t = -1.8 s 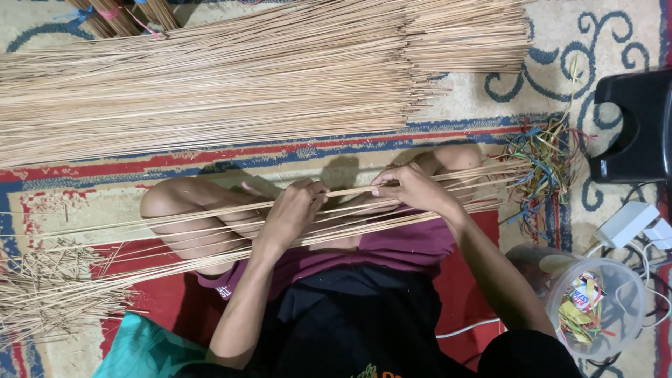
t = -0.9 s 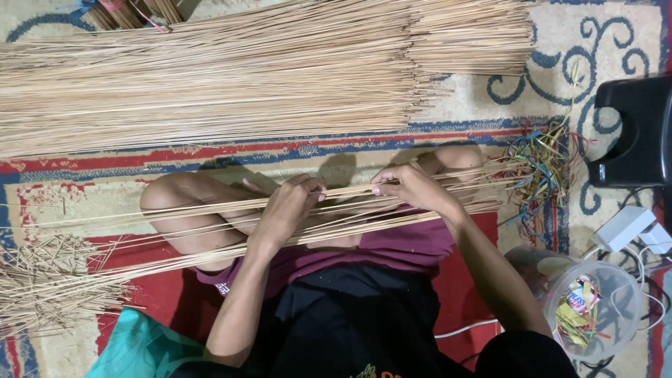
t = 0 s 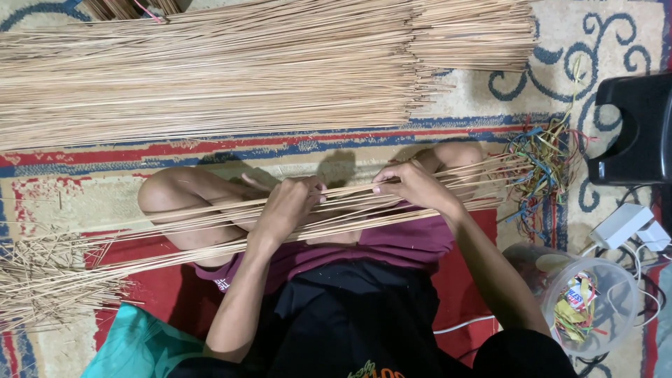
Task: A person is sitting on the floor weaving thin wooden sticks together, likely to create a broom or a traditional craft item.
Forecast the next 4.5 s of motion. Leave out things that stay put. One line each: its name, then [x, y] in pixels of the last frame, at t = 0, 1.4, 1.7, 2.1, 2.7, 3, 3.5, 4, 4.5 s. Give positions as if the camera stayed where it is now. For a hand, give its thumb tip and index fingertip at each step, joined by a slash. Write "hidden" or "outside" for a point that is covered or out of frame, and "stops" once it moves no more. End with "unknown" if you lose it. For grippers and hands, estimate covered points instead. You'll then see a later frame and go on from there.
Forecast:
small bunch of thin wooden sticks: [334, 193] [334, 197] [334, 197] [332, 199] [331, 203] [332, 207] [333, 201] [331, 217] [331, 217]
left hand: [316, 202]/[320, 197] [317, 200]/[319, 199] [317, 203]/[320, 203] [317, 204]/[320, 203] [332, 227]/[325, 195] [325, 227]/[323, 206] [316, 217]/[319, 206] [368, 178]/[345, 120] [252, 117]/[251, 118]
right hand: [379, 194]/[376, 189] [376, 190]/[375, 190] [376, 192]/[376, 190] [377, 193]/[375, 190] [375, 209]/[374, 201] [378, 220]/[375, 206] [375, 207]/[376, 204] [373, 157]/[367, 136] [377, 110]/[375, 88]

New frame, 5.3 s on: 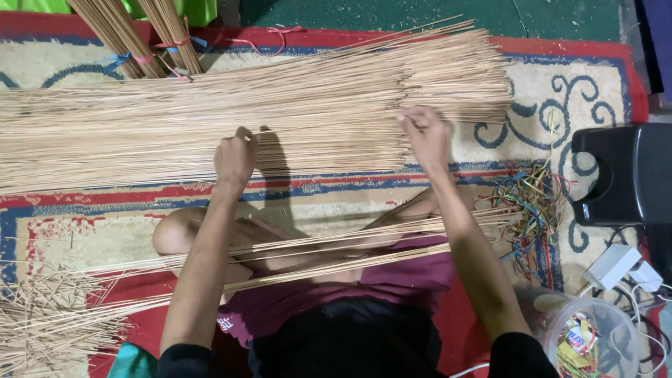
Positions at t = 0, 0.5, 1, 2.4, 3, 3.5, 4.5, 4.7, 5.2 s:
single long thin wooden stick: hidden [387, 137] [394, 156] [453, 195] [456, 196] [455, 197] [482, 201] [483, 199] [477, 206]
left hand: [255, 139]/[249, 141] [232, 149]/[229, 135] [272, 168]/[241, 161] [335, 229]/[337, 229] [332, 230]/[343, 230] [335, 223]/[344, 222] [345, 224]/[343, 217] [359, 234]/[350, 217] [358, 235]/[351, 218]
right hand: [401, 117]/[407, 111] [455, 117]/[454, 113] [413, 141]/[414, 138] [405, 200]/[398, 210] [409, 202]/[402, 210] [395, 206]/[392, 217] [366, 220]/[369, 215] [370, 219]/[377, 216] [377, 223]/[380, 219]

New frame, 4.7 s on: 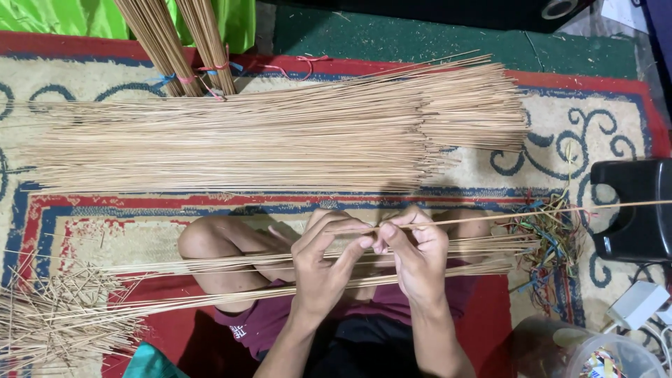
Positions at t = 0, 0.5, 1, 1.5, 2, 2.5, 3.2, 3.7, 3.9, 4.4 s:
single long thin wooden stick: [499, 216] [493, 223] [491, 214] [484, 218] [481, 218] [485, 222] [482, 228] [477, 223] stops
left hand: [376, 244]/[368, 227] [375, 245]/[369, 227] [352, 238]/[352, 231] [347, 232]/[353, 232] [343, 234]/[350, 237] [346, 240]/[350, 237] [364, 239]/[365, 237] [355, 237]/[363, 243] [309, 222]/[323, 231] [359, 231]/[370, 235]
right hand: [387, 231]/[394, 228] [393, 234]/[396, 231] [401, 225]/[406, 228] [368, 234]/[361, 245] [414, 223]/[398, 229] [409, 227]/[393, 233] [394, 235]/[379, 239] [412, 231]/[395, 237] [418, 227]/[401, 233] [407, 228]/[392, 232]

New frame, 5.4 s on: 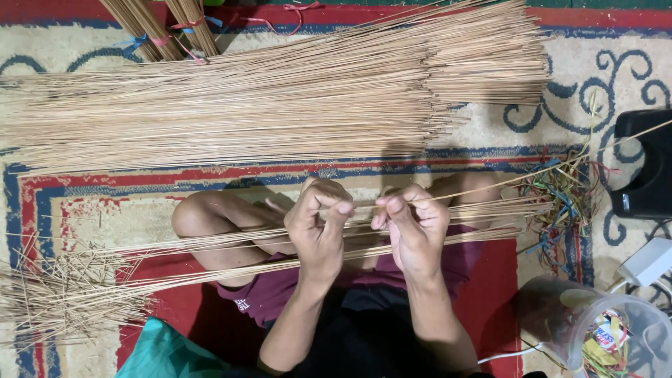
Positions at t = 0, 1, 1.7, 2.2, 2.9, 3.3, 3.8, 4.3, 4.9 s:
single long thin wooden stick: [483, 189] [484, 182] [490, 193] [482, 193] [480, 194] [480, 206] [480, 196] [457, 193] [445, 191]
left hand: [348, 198]/[349, 211] [331, 207]/[349, 204] [345, 194]/[331, 191] [346, 207]/[316, 191] [332, 222]/[326, 197] [300, 193]/[313, 222] [331, 197]/[337, 196] [291, 192]/[312, 216] [324, 201]/[324, 196]
right hand: [393, 198]/[380, 202] [414, 190]/[397, 195] [394, 201]/[383, 204] [413, 196]/[397, 200] [421, 194]/[409, 201] [398, 208]/[385, 211] [390, 191]/[379, 189] [420, 183]/[409, 170] [414, 195]/[406, 182]

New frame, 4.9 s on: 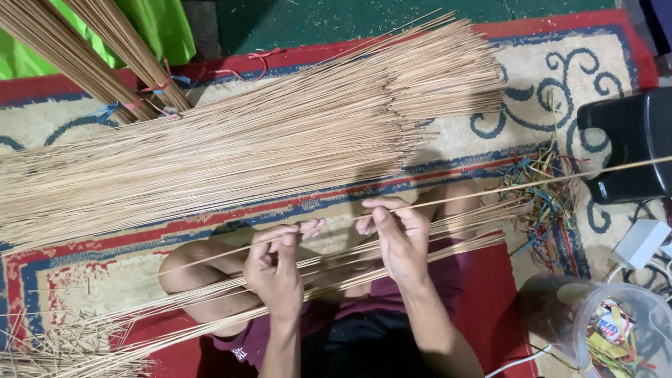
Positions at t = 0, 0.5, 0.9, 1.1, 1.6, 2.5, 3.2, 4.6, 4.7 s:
single long thin wooden stick: [404, 208] [389, 214] [377, 210] [372, 210] [359, 219] [406, 202] [418, 202] [427, 197] [429, 197]
left hand: [293, 233]/[293, 228] [291, 232]/[294, 227] [310, 230]/[313, 223] [313, 232]/[309, 203] [317, 224]/[326, 224] [310, 227]/[318, 228] [294, 238]/[297, 237] [257, 238]/[275, 233] [261, 242]/[268, 235]
right hand: [377, 215]/[368, 204] [369, 219]/[360, 214] [391, 202]/[377, 205] [395, 199]/[382, 203] [374, 212]/[364, 216] [372, 206]/[365, 211] [402, 203]/[392, 210] [425, 190]/[414, 196] [428, 189]/[415, 195]

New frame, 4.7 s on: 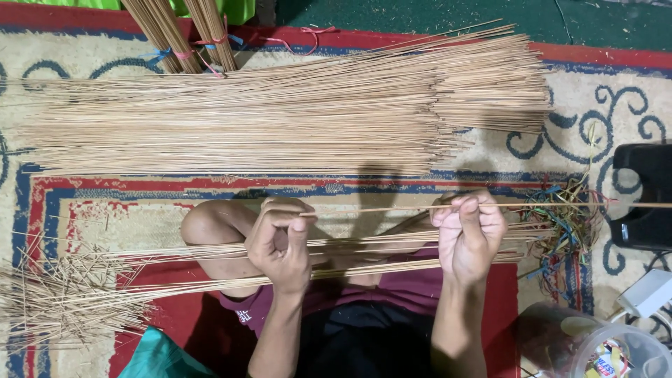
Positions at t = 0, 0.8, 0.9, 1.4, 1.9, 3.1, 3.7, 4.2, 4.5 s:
single long thin wooden stick: [483, 206] [486, 200] [486, 201] [471, 204] [464, 211] [447, 209] [430, 214] [432, 215] [422, 216]
left hand: [310, 215]/[313, 209] [367, 219]/[373, 183] [364, 215]/[382, 214] [384, 219]/[390, 195] [366, 210]/[373, 210] [358, 206]/[367, 209] [371, 213]/[376, 215] [371, 211]/[378, 215] [361, 207]/[370, 212]
right hand: [475, 198]/[459, 202] [455, 197]/[450, 199] [446, 200]/[442, 203] [441, 203]/[433, 208] [436, 210]/[415, 213] [438, 200]/[420, 208] [415, 211]/[406, 214] [410, 215]/[405, 215] [429, 215]/[410, 200]

